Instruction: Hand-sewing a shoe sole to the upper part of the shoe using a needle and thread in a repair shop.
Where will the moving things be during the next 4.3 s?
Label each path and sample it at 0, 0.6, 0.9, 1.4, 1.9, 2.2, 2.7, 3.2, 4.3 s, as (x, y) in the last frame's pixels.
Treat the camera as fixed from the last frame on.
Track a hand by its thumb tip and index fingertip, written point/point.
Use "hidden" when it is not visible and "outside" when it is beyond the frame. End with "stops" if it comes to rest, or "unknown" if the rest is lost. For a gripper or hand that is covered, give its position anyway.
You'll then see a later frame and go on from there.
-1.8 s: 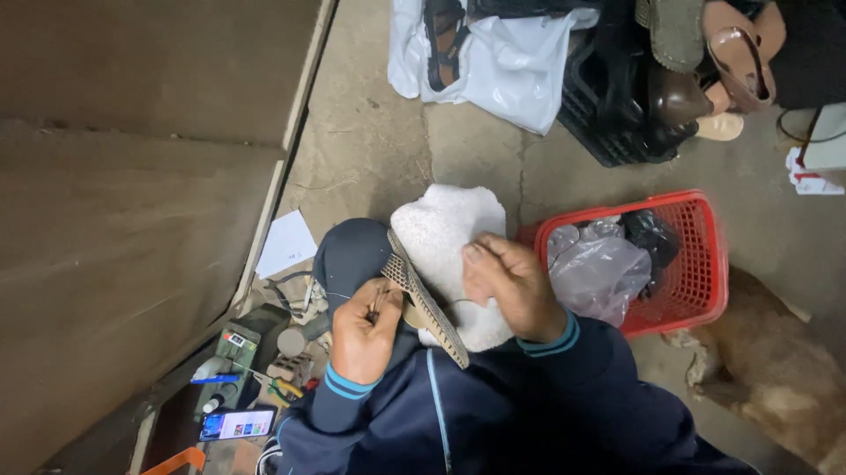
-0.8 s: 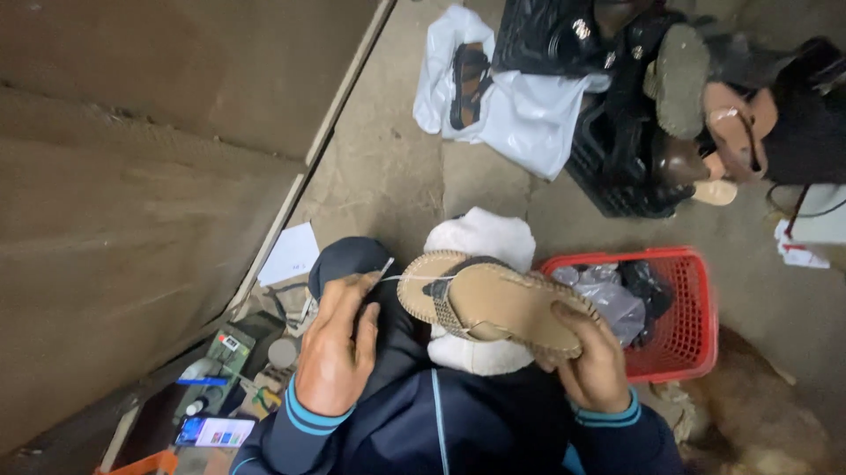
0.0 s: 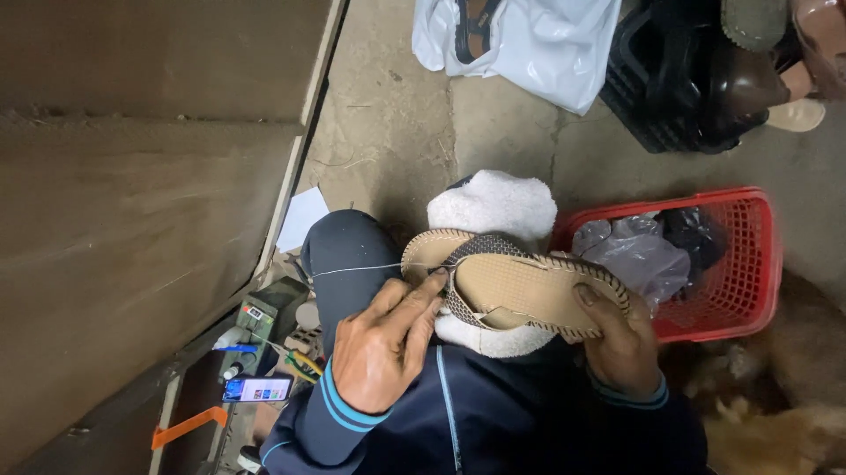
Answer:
tan flip-flop with woven strap: (513, 281) (513, 281) (512, 283) (513, 283) (435, 329) (417, 331) (425, 328) (390, 334) (395, 329)
sewing awl: (442, 270) (465, 269) (466, 271) (462, 272) (368, 328) (369, 314) hidden hidden hidden
white sewing thread: (364, 268) (364, 268) (364, 268) (364, 268) (364, 268) (364, 268) (364, 268) (411, 287) hidden
left hand: (433, 307)/(440, 272) (452, 300)/(462, 272) (452, 301)/(462, 269) (447, 303)/(460, 269) (377, 328)/(398, 298) (377, 313)/(390, 299) (399, 302)/(393, 313) (364, 307)/(365, 304) (365, 294)/(358, 300)
right hand: (583, 289)/(567, 270) (582, 289)/(561, 266) (582, 289)/(562, 284) (578, 293)/(564, 286) (441, 369)/(435, 308) (439, 383)/(418, 318) (452, 368)/(422, 319) (476, 304)/(490, 293) (428, 293)/(418, 286)

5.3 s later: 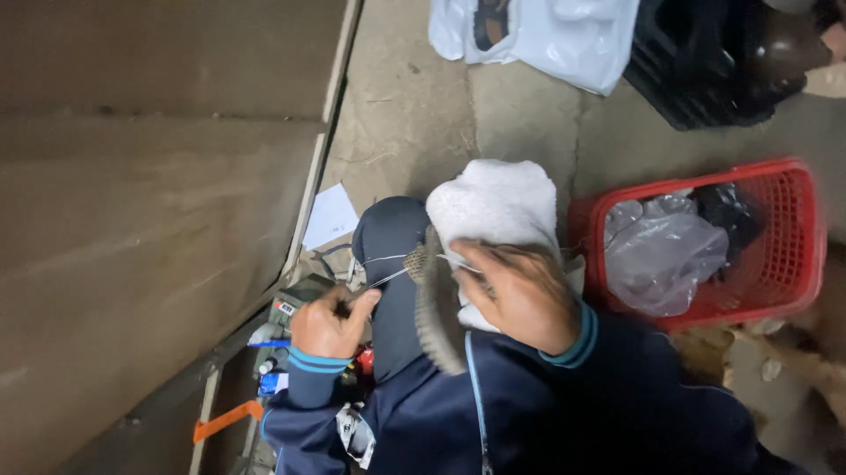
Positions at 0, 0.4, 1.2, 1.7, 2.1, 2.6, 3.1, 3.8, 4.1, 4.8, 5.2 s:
tan flip-flop with woven strap: (434, 301) (436, 299) (444, 289) (471, 277) (477, 278) (468, 276) (470, 286) (463, 282) (464, 281) (477, 276) (485, 275)
sewing awl: (377, 284) (380, 279) (391, 315) (408, 286) (427, 269) (319, 324) (257, 328) (406, 278) (409, 283) (424, 280) (431, 278)
white sewing thread: (449, 260) (400, 265) (425, 277) (433, 263) (432, 249) (390, 271) (354, 280) (412, 258) (435, 263) (498, 291) (533, 281)
left hand: (378, 295)/(347, 318) (378, 280)/(383, 308) (411, 310)/(399, 324) (409, 281)/(394, 311) (421, 267)/(424, 261) (313, 330)/(313, 362) (264, 318)/(255, 316) (422, 272)/(420, 267) (418, 275)/(431, 264) (431, 275)/(444, 263) (429, 280)/(447, 260)
right hand: (461, 268)/(443, 243) (483, 302)/(486, 308) (455, 322)/(441, 261) (488, 311)/(495, 275) (494, 305)/(505, 297) (469, 312)/(484, 295) (621, 222)/(652, 204) (508, 307)/(463, 307) (465, 261)/(446, 242) (537, 253)/(541, 293) (565, 197)/(569, 233)

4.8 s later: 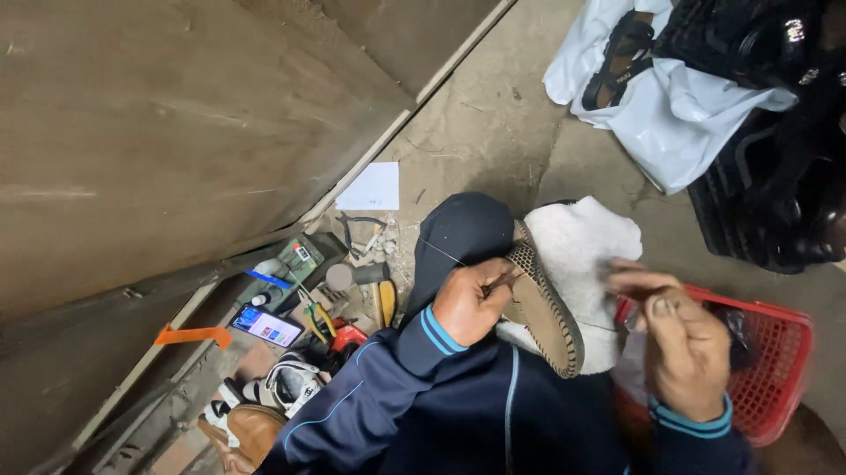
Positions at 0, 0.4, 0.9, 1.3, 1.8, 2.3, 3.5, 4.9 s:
tan flip-flop with woven strap: (542, 301) (548, 303) (558, 297) (596, 306) (592, 304) (603, 303) (591, 309) (518, 303)
sewing awl: (494, 284) (500, 285) (510, 293) (391, 240) (611, 306) (609, 287) (495, 298) hidden
white sewing thread: (582, 321) (598, 327) (448, 258) (465, 253) (501, 250) (501, 250) (501, 250) (563, 272)
left hand: (505, 282)/(519, 276) (499, 286)/(522, 275) (515, 296)/(537, 279) (401, 246)/(399, 220) (581, 330)/(598, 303) (585, 312)/(601, 289) (503, 297)/(528, 278) (492, 272)/(487, 272)
right hand: (653, 301)/(635, 338) (670, 265)/(659, 297) (576, 323)/(583, 283) (679, 327)/(663, 303) (675, 324)/(661, 311) (681, 321)/(674, 337) (578, 345)/(584, 295) (638, 289)/(647, 283)

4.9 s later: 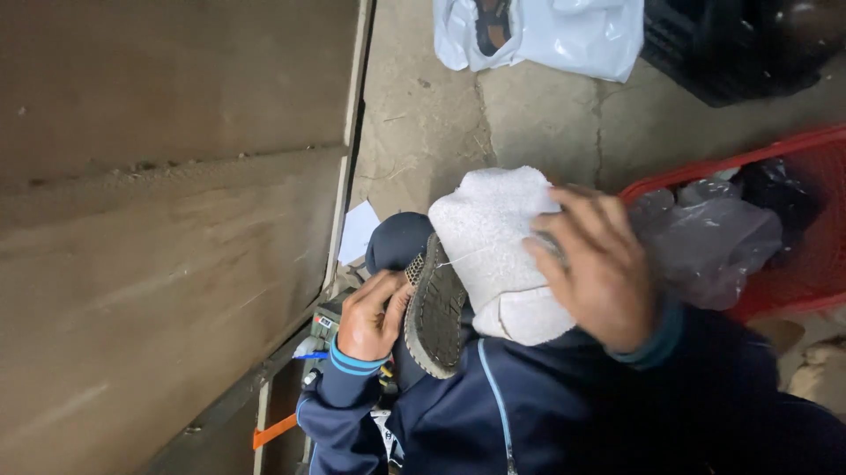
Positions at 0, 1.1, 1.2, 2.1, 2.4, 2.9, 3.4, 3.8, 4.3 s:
tan flip-flop with woven strap: (434, 307) (441, 302) (438, 305) (432, 307) (433, 308) (462, 294) (484, 290) (471, 297) (475, 294)
sewing awl: hidden (409, 287) (408, 295) (383, 310) (416, 293) (405, 313) (250, 398) (354, 312) (421, 306)
white sewing thread: (469, 253) (449, 269) (448, 269) (425, 273) (426, 274) (433, 289) (363, 320) (393, 290) (426, 290)
left hand: (408, 287)/(412, 286) (426, 281)/(411, 297) (426, 284)/(405, 307) (401, 298)/(390, 323) (426, 290)/(428, 270) (425, 304)/(427, 313) (241, 393)/(247, 400) (370, 305)/(358, 291) (436, 297)/(441, 284)
right hand: (526, 242)/(537, 228) (469, 275)/(443, 246) (459, 270)/(440, 240) (486, 310)/(479, 315) (451, 385)/(431, 288) (469, 371)/(453, 263) (494, 358)/(477, 261) (569, 225)/(597, 199) (465, 272)/(474, 282)

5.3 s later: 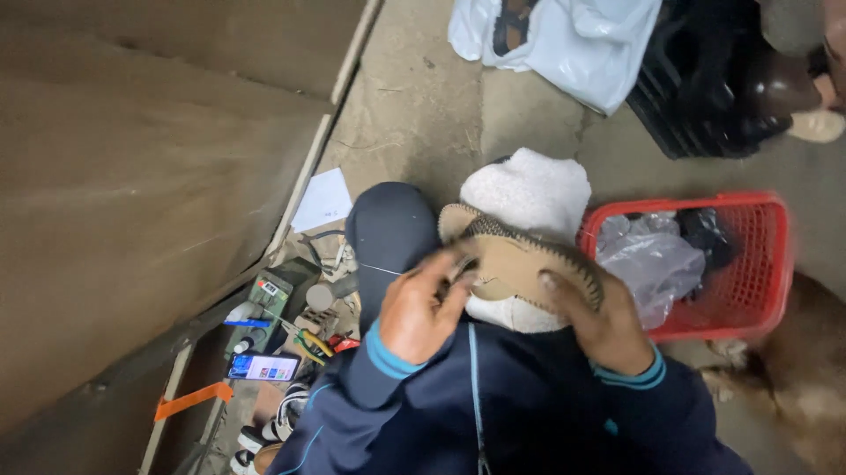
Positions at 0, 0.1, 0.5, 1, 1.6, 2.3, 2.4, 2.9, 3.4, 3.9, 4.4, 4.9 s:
tan flip-flop with woven strap: (518, 261) (533, 261) (537, 256) (538, 254) (541, 252) (473, 277) (472, 278) (472, 280) (448, 285) (453, 285) (459, 282) (467, 283)
sewing awl: (457, 272) (454, 259) (499, 266) (516, 248) (513, 245) (418, 279) (418, 279) (420, 278) hidden hidden hidden (384, 287)
white sewing thread: (381, 269) (465, 246) (417, 247) (417, 247) (417, 247) (417, 247) (417, 247) (417, 247) (460, 247) (460, 251) (457, 258) (420, 262)
left hand: (470, 278)/(472, 247) (452, 281)/(456, 237) (491, 293)/(499, 265) (509, 267)/(516, 247) (504, 269)/(512, 246) (432, 273)/(452, 256) (431, 272)/(454, 257) (439, 273)/(450, 259) (423, 266)/(419, 272) (426, 262)/(425, 274) (426, 267)/(404, 285) (407, 281)/(380, 296)
right hand: (547, 277)/(538, 256) (570, 268)/(558, 264) (597, 257)/(592, 270) (592, 257)/(568, 244) (591, 261)/(563, 244) (496, 318)/(487, 261) (496, 316)/(487, 260) (465, 322)/(483, 261) (485, 249)/(488, 233) (481, 255)/(466, 250) (481, 265)/(467, 226) (489, 268)/(495, 288)

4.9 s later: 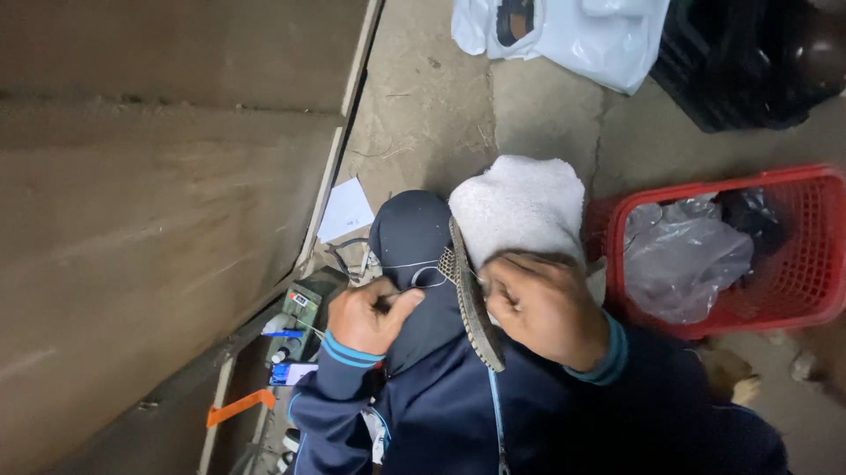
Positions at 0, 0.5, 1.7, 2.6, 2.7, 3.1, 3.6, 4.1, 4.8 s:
tan flip-flop with woven strap: (472, 294) (472, 294) (488, 282) (496, 274) (495, 271) (496, 269) (498, 274) (502, 277) (506, 273)
sewing awl: (395, 298) (395, 306) (434, 286) (367, 297) (275, 336) (273, 302) (442, 291) (455, 295) (462, 292)
white sewing thread: (430, 270) (438, 266) (456, 268) (426, 267) (391, 283) (397, 259) (398, 272) (549, 286) (395, 274)
left hand: (417, 292)/(393, 307) (428, 297)/(416, 310) (442, 281)/(433, 293) (350, 313)/(345, 331) (267, 339)/(268, 355) (287, 284)/(270, 284) (452, 291)/(464, 280) (456, 295)/(477, 269) (465, 288)/(482, 267)
right hand: (492, 278)/(500, 298) (511, 360)/(500, 337) (509, 306)/(501, 261) (517, 295)/(506, 249) (512, 293)/(503, 251) (513, 287)/(519, 272) (508, 298)/(520, 282) (677, 245)/(658, 313) (518, 317)/(547, 299)

